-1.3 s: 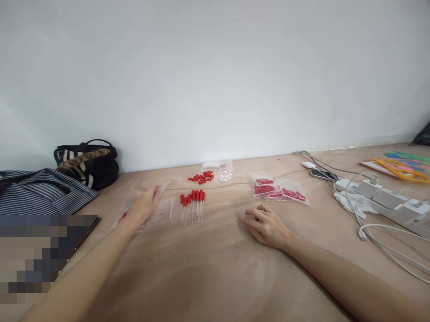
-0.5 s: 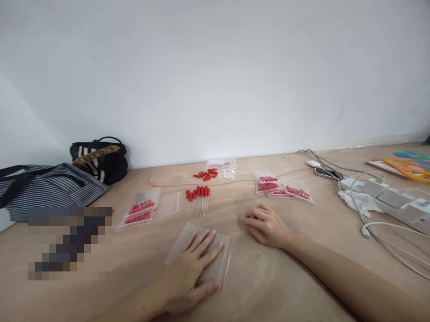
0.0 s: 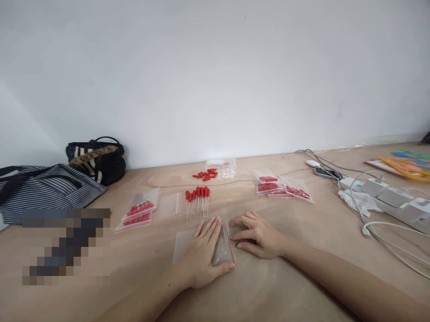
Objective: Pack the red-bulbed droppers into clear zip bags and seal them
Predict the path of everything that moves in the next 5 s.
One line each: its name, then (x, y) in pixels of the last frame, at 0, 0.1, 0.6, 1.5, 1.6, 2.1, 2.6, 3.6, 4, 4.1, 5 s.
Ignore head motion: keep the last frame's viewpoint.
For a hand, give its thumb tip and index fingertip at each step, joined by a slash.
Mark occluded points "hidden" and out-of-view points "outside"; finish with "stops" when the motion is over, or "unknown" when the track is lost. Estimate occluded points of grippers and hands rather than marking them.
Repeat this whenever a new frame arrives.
clear zip bag: (203, 246) (203, 247) (205, 246) (207, 242) (206, 242) (207, 242) (206, 240) (206, 238) (208, 243) (209, 244) (224, 240)
red-bulbed dropper: (204, 200) (204, 200) (204, 200) (204, 200) (204, 200) (203, 202) (252, 213) (223, 247) stops
red-bulbed dropper: (207, 201) (207, 201) (207, 201) (207, 201) (207, 201) (207, 201) (207, 201) (207, 201) (210, 202) (211, 204) (264, 216)
left hand: (234, 267)/(223, 223) (235, 268)/(223, 223) (236, 265)/(227, 222) (227, 258)/(222, 219) (226, 257)/(222, 220) (226, 262)/(221, 222) (224, 257)/(221, 221) (223, 260)/(221, 219) (204, 267)/(205, 234) (205, 267)/(207, 233) (221, 261)/(225, 232)
right hand: (239, 249)/(231, 242) (239, 249)/(230, 243) (238, 250)/(226, 242) (228, 237)/(222, 230) (228, 217)/(224, 217) (203, 185)/(206, 187) (266, 197)/(266, 200) (235, 224)/(229, 221) (214, 199)/(209, 193) (215, 199)/(210, 195) (275, 212)/(271, 214)

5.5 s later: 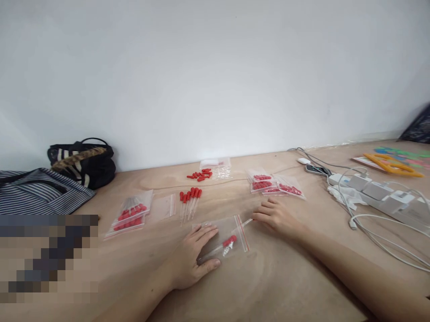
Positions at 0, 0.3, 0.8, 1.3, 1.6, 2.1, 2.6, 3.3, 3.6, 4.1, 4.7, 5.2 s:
red-bulbed dropper: (247, 222) (223, 239) (216, 242) stops
red-bulbed dropper: (196, 203) (196, 203) (196, 203) (193, 203) (201, 204) (261, 218) (240, 222) (217, 237) stops
red-bulbed dropper: hidden hidden hidden hidden (196, 204) (196, 204) (196, 204) (196, 204) (194, 204) (196, 206) (259, 222) (240, 238)
right hand: (256, 219)/(251, 222) (238, 231)/(233, 233) (230, 216)/(232, 221) (200, 196)/(194, 192) (213, 194)/(211, 193) (275, 216)/(272, 215) (252, 220)/(249, 217) (229, 200)/(228, 202) (207, 196)/(200, 193) (207, 197)/(205, 196) (275, 214)/(267, 217) (261, 235)/(253, 235)

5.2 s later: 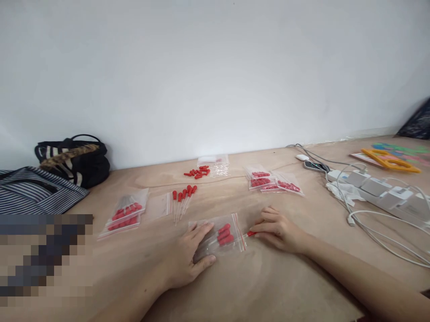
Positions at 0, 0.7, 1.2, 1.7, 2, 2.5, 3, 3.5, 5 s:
red-bulbed dropper: (239, 238) (221, 248) hidden hidden hidden hidden hidden hidden hidden
red-bulbed dropper: (189, 199) (189, 199) (189, 199) (189, 199) (190, 200) (236, 201) (251, 210) (257, 212) (222, 229)
left hand: (211, 257)/(212, 226) (212, 257)/(214, 227) (212, 258)/(213, 226) (212, 257)/(214, 227) (212, 260)/(214, 228) (211, 257)/(214, 226) (211, 254)/(213, 226) (212, 254)/(215, 227) (215, 258)/(221, 228)
right hand: (259, 233)/(252, 233) (234, 244)/(235, 243) (243, 234)/(235, 228) (211, 194)/(204, 189) (198, 192)/(194, 188) (246, 197)/(245, 196) (265, 206)/(262, 205) (270, 209)/(267, 208) (232, 226)/(223, 216)

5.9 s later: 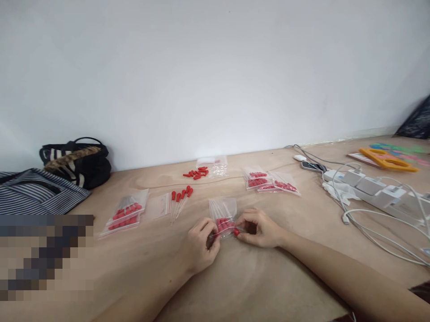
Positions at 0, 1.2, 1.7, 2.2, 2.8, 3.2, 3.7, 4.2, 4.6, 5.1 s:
clear zip bag: (223, 217) (221, 210) (218, 209) (218, 209) (221, 207) (219, 206) stops
left hand: (216, 236)/(218, 238) (217, 229)/(217, 235) (215, 229)/(217, 233) (212, 225)/(214, 227) (212, 223)/(213, 225) (214, 223)/(219, 226) (215, 223)/(221, 225) (213, 223)/(215, 227) (206, 230)/(215, 228) (206, 220)/(213, 221)
right hand: (240, 238)/(236, 231) (237, 225)/(233, 222) (236, 220)/(238, 223) (237, 220)/(238, 225) (237, 217)/(237, 215) (236, 213)/(235, 218) (234, 209)/(235, 213) (235, 212)/(237, 216) (242, 219)/(238, 216) (237, 210)/(236, 211)

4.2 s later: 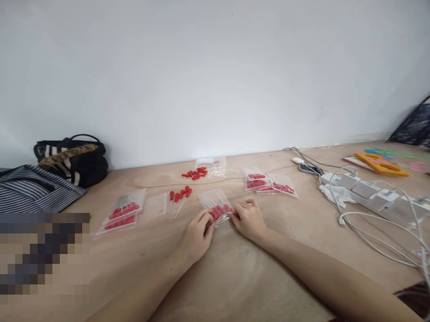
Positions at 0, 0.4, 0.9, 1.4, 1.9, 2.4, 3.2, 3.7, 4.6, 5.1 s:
left hand: (212, 224)/(214, 228) (205, 231)/(214, 229) (205, 221)/(212, 221) (210, 222)/(215, 225) (210, 221)/(210, 228) (209, 221)/(211, 224) (214, 221)/(218, 221) (217, 222)/(220, 225) (209, 224)/(217, 224) (205, 216)/(208, 206)
right hand: (234, 213)/(235, 217) (241, 220)/(237, 217) (237, 211)/(235, 212) (237, 214)/(235, 218) (240, 213)/(236, 217) (239, 214)/(239, 218) (237, 216)/(235, 219) (232, 218)/(232, 222) stops

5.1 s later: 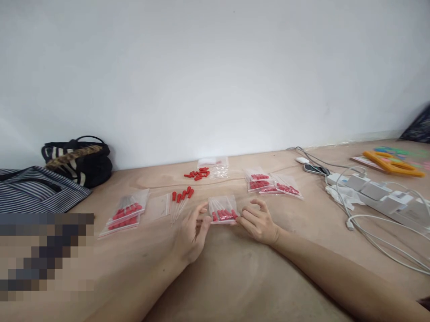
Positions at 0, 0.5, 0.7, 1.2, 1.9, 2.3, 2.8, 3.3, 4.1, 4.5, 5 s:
clear zip bag: (222, 210) (180, 192) (141, 204) (147, 202) stops
clear zip bag: (159, 206) (159, 206) (159, 206) (165, 216) (172, 225) (165, 243) (188, 251) (192, 247) stops
red-bulbed dropper: (186, 202) (186, 202) (186, 202) (186, 202) (186, 202) (221, 194) (223, 198) stops
left hand: (206, 216)/(210, 207) (176, 199)/(174, 196) (138, 196)/(135, 202) (177, 219)/(174, 213) (198, 228)/(198, 218) (191, 241)/(190, 221) (213, 264)/(214, 227) (217, 263)/(217, 228) unknown
right hand: (235, 220)/(242, 224) (234, 224)/(240, 220) (235, 219)/(239, 221) (235, 220)/(239, 222) (224, 206)/(222, 202) (218, 200)/(216, 199) (223, 247)/(218, 244) (224, 245)/(217, 244) (224, 243)/(219, 243) (224, 244)/(220, 245) (228, 260)/(216, 256)

